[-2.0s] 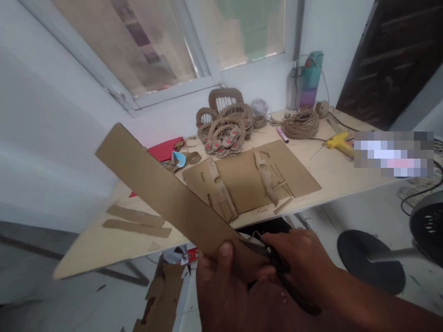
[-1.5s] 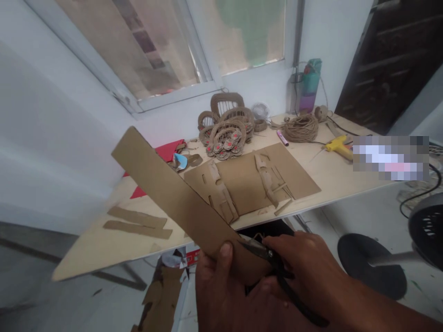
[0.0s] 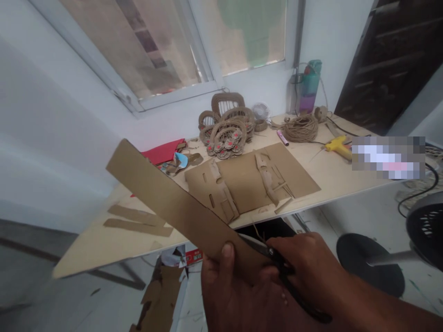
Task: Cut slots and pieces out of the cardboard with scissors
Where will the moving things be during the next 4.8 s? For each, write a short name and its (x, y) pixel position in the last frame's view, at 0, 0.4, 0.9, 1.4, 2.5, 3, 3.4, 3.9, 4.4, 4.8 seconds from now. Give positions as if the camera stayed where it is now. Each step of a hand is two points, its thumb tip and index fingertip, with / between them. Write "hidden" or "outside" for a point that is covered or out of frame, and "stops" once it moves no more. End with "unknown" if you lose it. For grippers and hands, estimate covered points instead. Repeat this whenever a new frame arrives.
long wide cardboard strip: (187, 216) (200, 213) (209, 221) (227, 235) (229, 263) (225, 264) (234, 274) (235, 278) (234, 277) (234, 274)
black scissors: (280, 262) (287, 261) (286, 254) (270, 283) (254, 247) (249, 248) (246, 248) (248, 251) stops
left hand: (232, 242)/(226, 226) (227, 235)/(223, 224) (246, 242)/(243, 234) (239, 248)/(242, 234) (219, 261)/(219, 245) (207, 233)/(208, 230) (208, 229)/(207, 219) (212, 232)/(208, 223) (210, 234)/(205, 223) (208, 234)/(205, 222)
right hand: (260, 267)/(278, 269) (275, 273)/(283, 275) (273, 267)/(266, 261) (283, 285)/(255, 272) (234, 252)/(233, 242) (232, 250)/(228, 226) (228, 252)/(226, 234) (230, 260)/(227, 237) (226, 259)/(229, 239) (227, 260)/(231, 254)

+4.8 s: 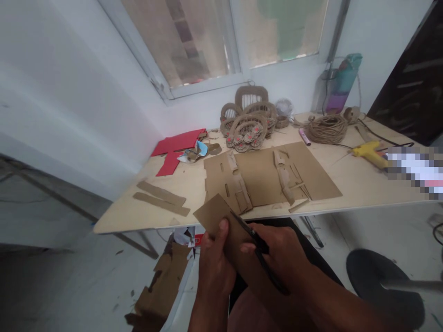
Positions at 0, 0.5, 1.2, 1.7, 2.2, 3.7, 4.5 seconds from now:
long wide cardboard strip: (246, 261) (248, 266) (246, 272) (246, 272) (249, 273) (249, 268) (252, 272)
black scissors: (259, 243) (257, 238) (256, 242) (256, 242) (258, 244) (259, 241) (256, 235)
left hand: (225, 219)/(221, 207) (228, 225)/(224, 210) (224, 229)/(222, 214) (224, 230)/(218, 213) (226, 231)/(222, 215) (224, 224)/(219, 209) (230, 234)/(223, 220)
right hand: (240, 246)/(243, 242) (236, 246)/(240, 231) (239, 249)/(241, 228) (236, 256)/(242, 231) (239, 251)/(242, 228) (237, 245)/(247, 246) (235, 241)/(244, 235)

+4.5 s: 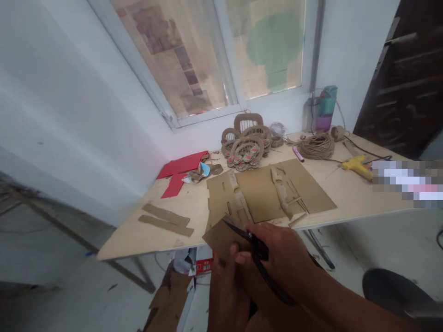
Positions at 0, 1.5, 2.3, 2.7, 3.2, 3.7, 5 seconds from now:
long wide cardboard strip: (255, 284) (239, 286) (232, 284) (235, 285) (230, 278) (230, 271) (217, 244)
black scissors: (257, 246) (279, 269) (262, 287) (265, 288) (260, 277) (262, 269) (280, 260)
left hand: (233, 247)/(226, 235) (230, 256)/(227, 246) (234, 276)/(229, 264) (237, 273)/(232, 263) (236, 273)/(231, 254) (233, 264)/(230, 253) (222, 244)/(220, 239)
right hand: (238, 253)/(246, 248) (260, 278)/(257, 259) (235, 301)/(239, 283) (238, 295)/(242, 283) (238, 288)/(242, 272) (245, 269)/(249, 276) (267, 266)/(266, 269)

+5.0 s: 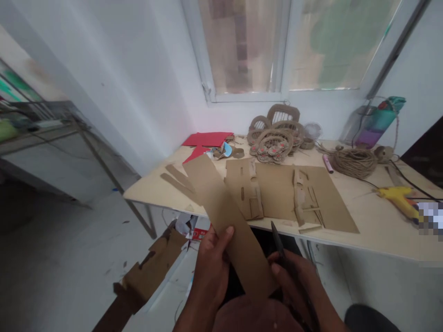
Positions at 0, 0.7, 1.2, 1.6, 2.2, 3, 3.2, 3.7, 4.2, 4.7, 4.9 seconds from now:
long wide cardboard strip: (230, 224) (237, 223) (234, 224) (232, 222) (239, 221) (246, 224) (246, 224) (247, 221) (241, 222) stops
black scissors: (285, 263) (269, 253) (272, 256) (279, 253) (275, 250) (274, 245) (272, 243) (270, 237) (264, 235) stops
left hand: (236, 226)/(233, 220) (252, 232)/(245, 223) (251, 233)/(243, 226) (246, 227)/(243, 219) (251, 231)/(246, 221) (260, 240)/(253, 227) (263, 241)/(254, 229) (261, 227)/(258, 226) (239, 208)/(236, 204) stops
right hand: (271, 263)/(267, 265) (253, 256)/(254, 230) (254, 252)/(256, 251) (262, 254)/(261, 245) (258, 250)/(262, 244) (257, 248)/(260, 236) (257, 242)/(258, 232) (257, 229)/(262, 240) (249, 233)/(257, 242) (248, 241)/(252, 226) (247, 239)/(253, 226)

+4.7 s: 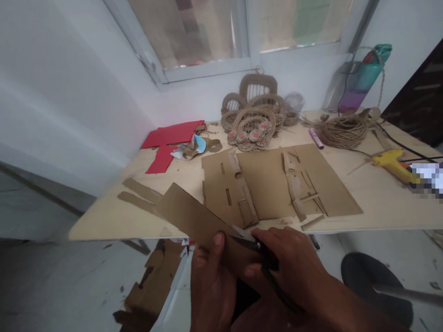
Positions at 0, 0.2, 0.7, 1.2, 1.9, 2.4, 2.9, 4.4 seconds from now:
long wide cardboard strip: (230, 251) (232, 255) (232, 261) (229, 264) (237, 275) (235, 278) (237, 278) (243, 294)
black scissors: (266, 255) (266, 254) (267, 259) (268, 263) (267, 260) (266, 263) (267, 270) (269, 276)
left hand: (224, 233)/(217, 219) (228, 237)/(220, 222) (226, 241)/(224, 229) (224, 247)/(221, 234) (214, 240)/(209, 225) (213, 246)/(207, 230) (211, 243)/(206, 230) (226, 269)/(223, 253)
right hand: (248, 268)/(249, 242) (246, 269)/(250, 243) (246, 269)/(253, 247) (245, 273)/(257, 262) (249, 277)/(250, 244) (247, 273)/(250, 245) (247, 280)/(260, 270) (249, 294)/(253, 262)

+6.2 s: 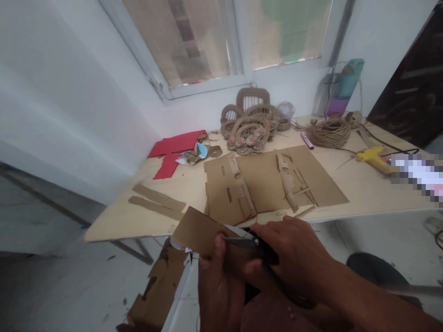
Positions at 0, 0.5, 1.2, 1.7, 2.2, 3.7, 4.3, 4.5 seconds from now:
long wide cardboard strip: (241, 264) (242, 264) (247, 270) (250, 274) (250, 277) (270, 283) (269, 281) (267, 278)
black scissors: (264, 251) (266, 254) (266, 255) (268, 258) (268, 257) (280, 256) stops
left hand: (219, 234)/(220, 227) (220, 238)/(218, 223) (225, 244)/(226, 229) (225, 242)/(218, 225) (228, 247)/(221, 229) (248, 247)/(243, 228) stops
right hand: (248, 264)/(252, 241) (247, 262)/(257, 253) (246, 266)/(256, 251) (250, 270)/(260, 255) (246, 269)/(254, 246) (259, 265)/(278, 264) (260, 265)/(271, 254) (259, 266)/(275, 263)

